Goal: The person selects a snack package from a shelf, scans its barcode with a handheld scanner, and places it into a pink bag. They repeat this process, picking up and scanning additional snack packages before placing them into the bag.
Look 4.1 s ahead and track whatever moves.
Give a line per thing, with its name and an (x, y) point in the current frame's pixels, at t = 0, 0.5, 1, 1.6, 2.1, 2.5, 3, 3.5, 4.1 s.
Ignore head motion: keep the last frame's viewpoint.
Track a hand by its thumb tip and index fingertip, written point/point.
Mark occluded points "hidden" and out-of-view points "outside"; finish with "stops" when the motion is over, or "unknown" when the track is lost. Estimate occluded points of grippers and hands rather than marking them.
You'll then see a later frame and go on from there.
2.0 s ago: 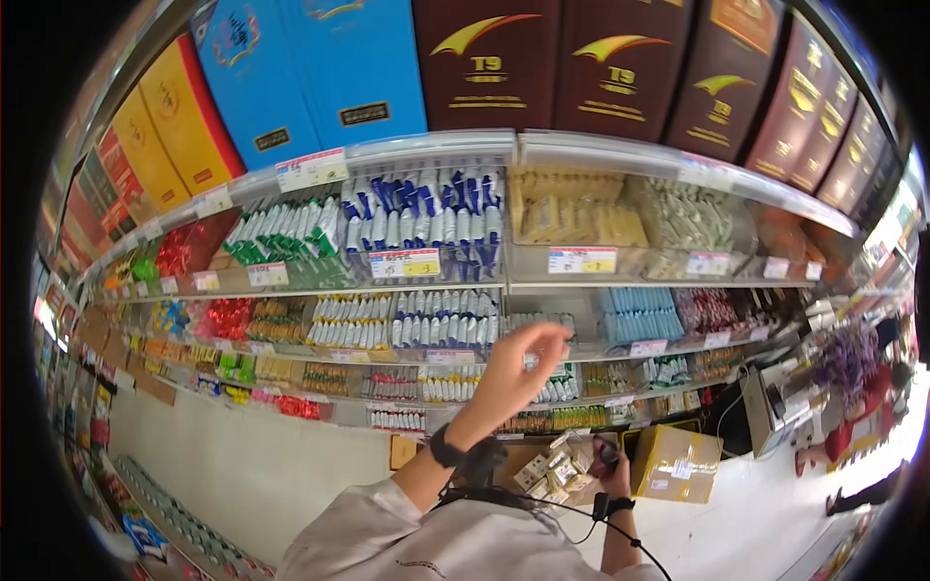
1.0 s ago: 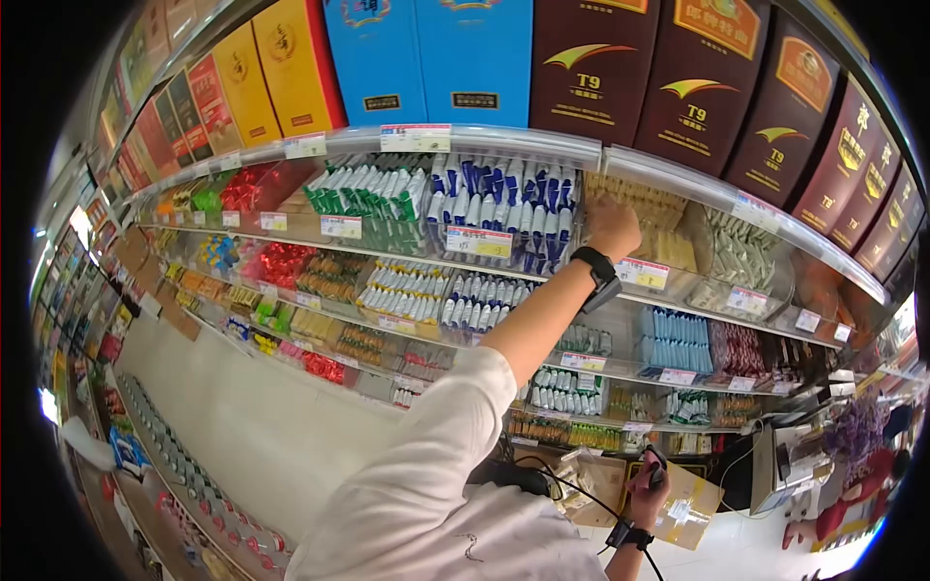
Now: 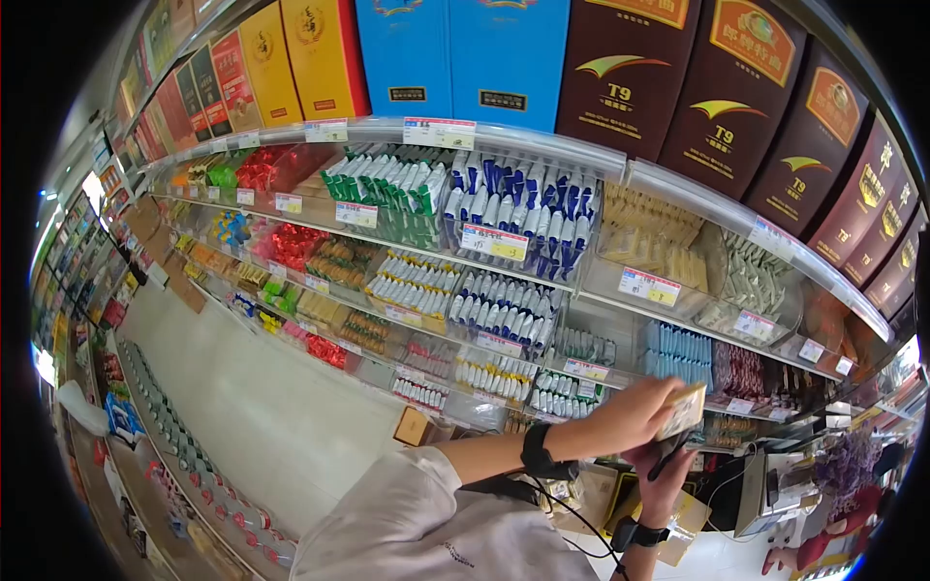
pink and dark grey cloth: (661, 455) (627, 456) (625, 461) (626, 470) (623, 472) stops
pale yellow snack package: (683, 411) (653, 420) (653, 428) (655, 434) stops
left hand: (670, 411)/(679, 386) (448, 210)/(384, 195) (435, 173)/(377, 171) (452, 226)/(405, 200) unknown
right hand: (683, 445)/(669, 430) (629, 452)/(645, 432) (637, 457)/(646, 441) (640, 461)/(645, 440) (650, 456)/(641, 441) (646, 457)/(638, 444) (645, 459)/(641, 444) (648, 462)/(642, 444) (655, 458)/(645, 439)

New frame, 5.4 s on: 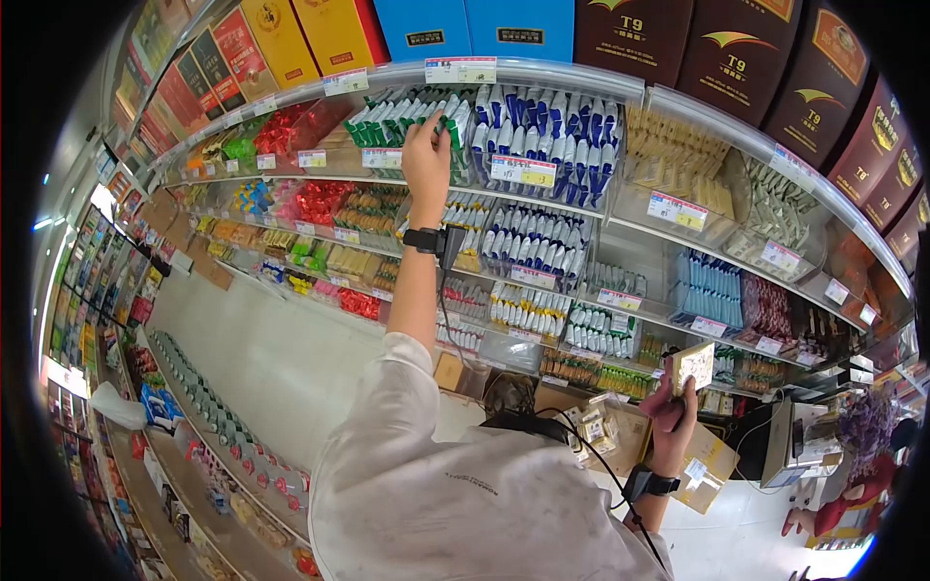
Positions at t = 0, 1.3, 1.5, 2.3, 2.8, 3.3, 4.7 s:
pale yellow snack package: (692, 367) (689, 361) (687, 359) (690, 365) (694, 371) (692, 369) (673, 361)
left hand: (447, 131)/(441, 114) (480, 159)/(446, 131) (485, 153)/(445, 122) (485, 163)/(454, 132) (485, 158)/(457, 129) (471, 147)/(423, 128) (467, 162)/(432, 144)
right hand: (669, 398)/(685, 373) (680, 387)/(680, 370) (669, 394)/(680, 370) (689, 388)/(676, 369) (688, 394)/(681, 377) (688, 392)/(681, 375) (672, 379)/(662, 369)

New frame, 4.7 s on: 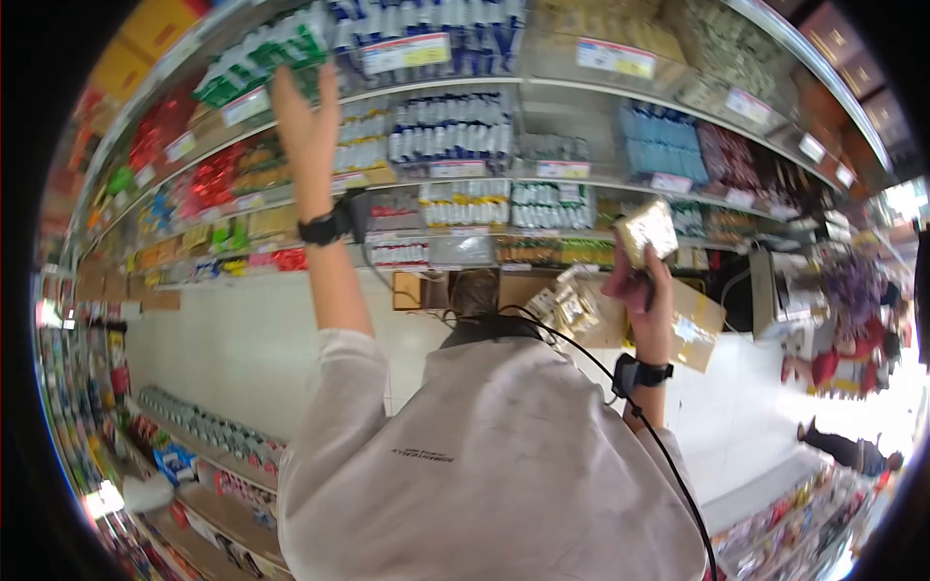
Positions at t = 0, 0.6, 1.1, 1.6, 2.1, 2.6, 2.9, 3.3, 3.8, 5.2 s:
pink and dark grey cloth: (629, 282) (566, 258) (584, 265) (643, 305) (694, 377) (697, 427) (698, 435) (674, 440) (690, 422) (678, 367)
pale yellow snack package: (647, 232) (549, 207) (566, 234) (638, 271) (704, 342) (711, 391) (729, 384) (718, 392) (702, 390) (665, 342)
left hand: (329, 68)/(286, 66) (535, 201)/(532, 195) (563, 229)/(575, 198) (637, 300)/(652, 233) (707, 346)/(706, 327) (704, 397)/(705, 376) (714, 396)/(713, 369) (704, 397)/(707, 369) (704, 393)/(715, 360) (656, 382)/(681, 319)
right hand: (650, 253)/(635, 243) (557, 229)/(550, 232) (601, 238)/(585, 235) (680, 301)/(646, 273) (702, 370)/(690, 353) (728, 402)/(698, 409) (708, 418)/(703, 405) (687, 424)/(681, 414) (716, 408)/(706, 388) (700, 366)/(686, 332)

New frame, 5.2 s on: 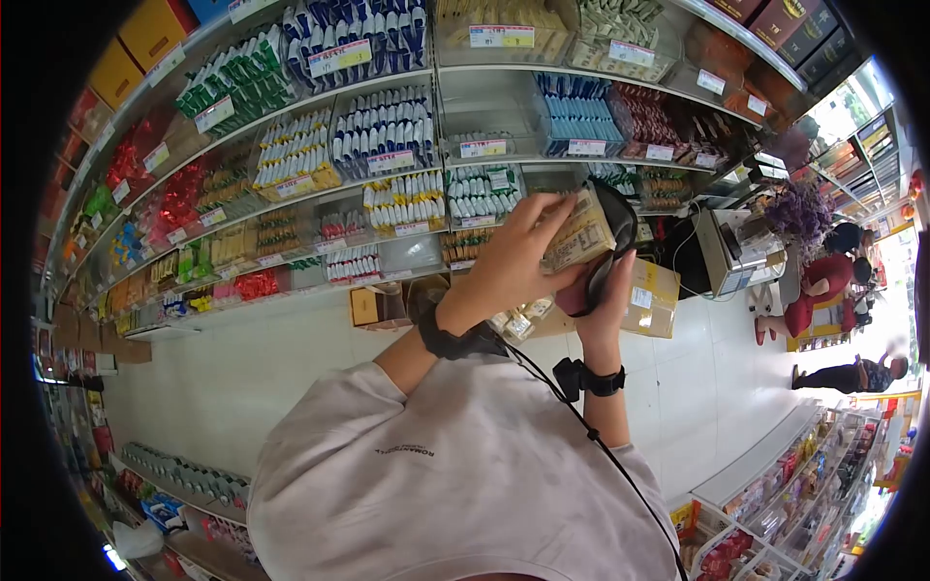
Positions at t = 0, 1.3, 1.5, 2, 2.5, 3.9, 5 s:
pink and dark grey cloth: (600, 259) (573, 288) (546, 314) (544, 319) (601, 289) (619, 298) (592, 217)
pale yellow snack package: (575, 231) (577, 257) (554, 300) hidden hidden hidden hidden
left hand: (579, 270)/(578, 198) (463, 185)/(467, 174) (457, 204)/(460, 195) (459, 186)/(460, 177) (500, 66)/(508, 66) (541, 23)/(528, 15) (578, 159)/(591, 130)
right hand: (620, 248)/(599, 227) (583, 261)/(574, 269) (548, 294)/(543, 306) (540, 309)/(541, 313) (598, 299)/(611, 283) (618, 310)/(632, 295) (606, 188)/(590, 186)

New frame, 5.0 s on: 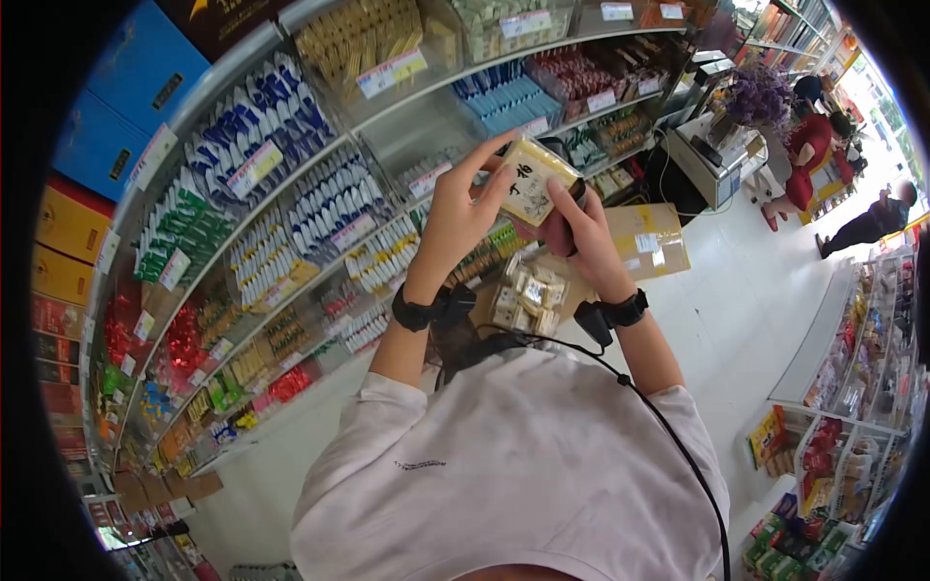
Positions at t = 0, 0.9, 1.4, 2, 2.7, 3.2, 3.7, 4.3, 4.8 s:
pink and dark grey cloth: (557, 218) (544, 240) (594, 243) (649, 253) (650, 253) (646, 241) (646, 277) (646, 283) (635, 286)
pale yellow snack package: (533, 182) (501, 227) (576, 231) (612, 237) (629, 229) (625, 272) (618, 262) (625, 231) (621, 224)
left hand: (515, 172)/(515, 134) (473, 229)/(454, 195) (596, 261)/(577, 201) (623, 249)/(612, 229) (638, 245)/(615, 192) (644, 290)/(640, 249) (631, 270)/(632, 234) (632, 239)/(607, 206) (628, 233)/(595, 201)
right hand: (557, 184)/(541, 187) (517, 245)/(526, 229) (619, 244)/(593, 209) (639, 263)/(627, 240) (644, 271)/(637, 242) (658, 244)/(638, 234) (637, 263)/(630, 259) (637, 270)/(627, 258) (630, 271)/(621, 249)

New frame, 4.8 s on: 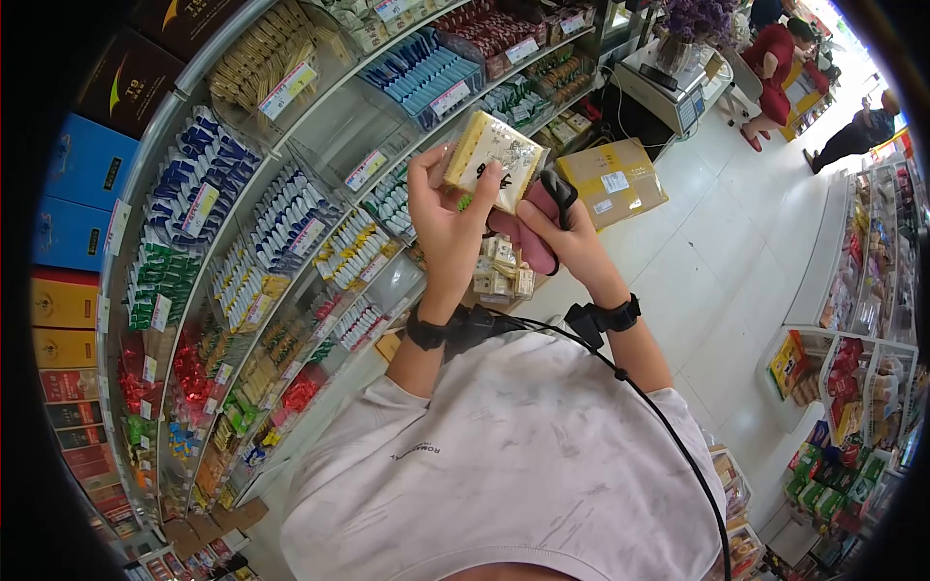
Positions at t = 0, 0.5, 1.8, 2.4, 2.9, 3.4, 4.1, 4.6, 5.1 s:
pink and dark grey cloth: (538, 222) (566, 207) (586, 189) (609, 220) (604, 240) (516, 239) (500, 231) (509, 277) (487, 239)
pale yellow snack package: (496, 161) (515, 171) (531, 168) (585, 156) (558, 190) (456, 203) (484, 207) (497, 264) hidden
left hand: (496, 168)/(456, 146) (509, 177)/(483, 139) (507, 155)/(528, 156) (574, 170)/(561, 141) (545, 190)/(540, 164) (430, 211)/(432, 182) (273, 245)/(291, 246) (283, 284)/(297, 300) (279, 258)/(292, 277)
right hand: (521, 207)/(516, 187) (570, 172)/(555, 160) (589, 167)/(581, 164) (595, 192)/(582, 191) (592, 203)/(576, 202) (509, 193)/(490, 203) (495, 213)/(493, 222) (504, 260)/(504, 270) (484, 222)/(478, 228)

